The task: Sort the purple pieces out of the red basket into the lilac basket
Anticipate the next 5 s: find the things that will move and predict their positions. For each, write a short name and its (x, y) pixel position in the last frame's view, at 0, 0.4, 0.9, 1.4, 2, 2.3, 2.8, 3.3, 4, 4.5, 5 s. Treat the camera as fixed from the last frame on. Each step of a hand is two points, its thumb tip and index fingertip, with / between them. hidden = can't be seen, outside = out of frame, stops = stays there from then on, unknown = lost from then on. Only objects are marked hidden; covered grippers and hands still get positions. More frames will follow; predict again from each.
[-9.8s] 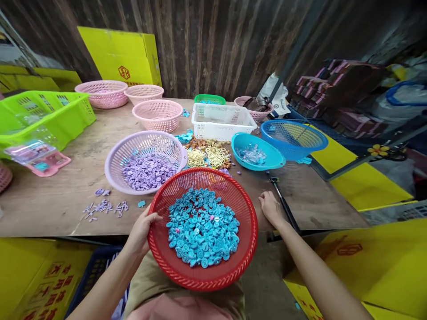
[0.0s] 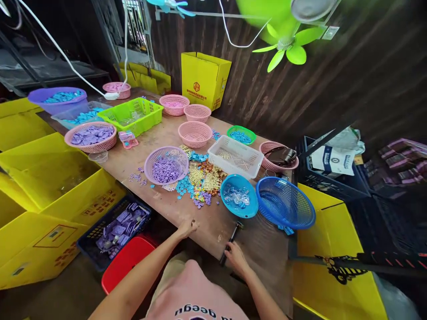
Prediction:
handful of purple pieces: (202, 199) (202, 199) (204, 199) (199, 198) (178, 199) (165, 167) hidden hidden hidden hidden hidden
left hand: (195, 228)/(195, 222) (200, 211)/(197, 202) (202, 207)/(201, 198) (196, 200)/(196, 202) (181, 194)/(180, 196) (169, 170)/(169, 171) (151, 164)/(151, 162) unknown
right hand: (226, 251)/(224, 246) (220, 228)/(219, 216) (208, 200)/(211, 192) (211, 197)/(211, 197) (211, 201)/(215, 201) (213, 199)/(214, 198) (182, 169)/(183, 169) (209, 187)/(209, 184) (213, 199)/(213, 200) (211, 195)/(211, 194) (207, 190)/(211, 190)

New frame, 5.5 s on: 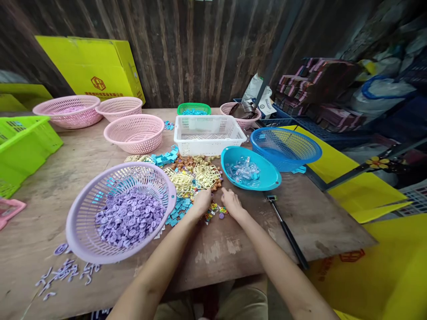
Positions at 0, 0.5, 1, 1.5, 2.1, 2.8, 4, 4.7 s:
teal basket of clear pieces: (250, 169) (250, 169) (250, 169) (250, 169) (250, 169) (250, 169) (250, 169) (279, 186)
left hand: (212, 197)/(210, 195) (131, 203)/(125, 202) (197, 208)/(200, 207) (203, 200)/(204, 201) (200, 197)/(201, 199) (196, 203)/(198, 197) (194, 223)/(197, 221) (199, 239)/(202, 239)
right hand: (223, 197)/(220, 194) (165, 187)/(166, 185) (220, 215)/(219, 213) (223, 221)/(219, 221) (224, 210)/(216, 206) (205, 200)/(203, 200) (204, 188)/(202, 176) (279, 209)/(276, 210)

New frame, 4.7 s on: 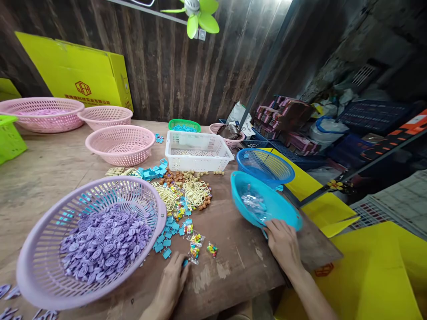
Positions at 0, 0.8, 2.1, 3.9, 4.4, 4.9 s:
lilac basket of purple pieces: (93, 240) (93, 240) (93, 240) (167, 309) (229, 257) (218, 241)
teal basket of clear pieces: (264, 203) (237, 188) stops
left hand: (188, 262)/(191, 261) (204, 198)/(199, 200) (201, 210)/(199, 211) (82, 317)/(101, 282) (178, 251)/(183, 240) (146, 211)/(151, 209)
right hand: (265, 226)/(263, 227) (251, 212)/(244, 204) (200, 222)/(196, 215) (186, 211)/(181, 202) (203, 200)/(199, 197) (190, 200)/(183, 193)

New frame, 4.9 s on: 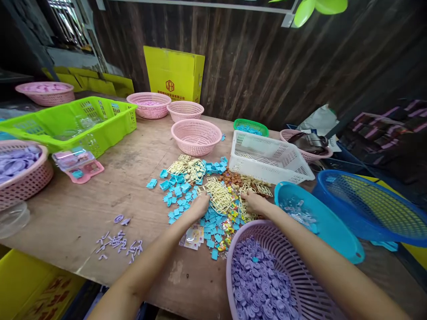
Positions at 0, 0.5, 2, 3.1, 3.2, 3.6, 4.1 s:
left hand: (206, 203)/(209, 203) (203, 194)/(210, 195) (233, 193)/(230, 192) (227, 175)/(229, 173) (228, 177)/(229, 173) (261, 197)/(254, 196) (252, 206)/(239, 202)
right hand: (249, 210)/(241, 199) (249, 198)/(241, 197) (244, 202)/(243, 202) (227, 185)/(228, 183) (230, 182)/(230, 183) (265, 193)/(261, 195) (272, 215)/(265, 216)

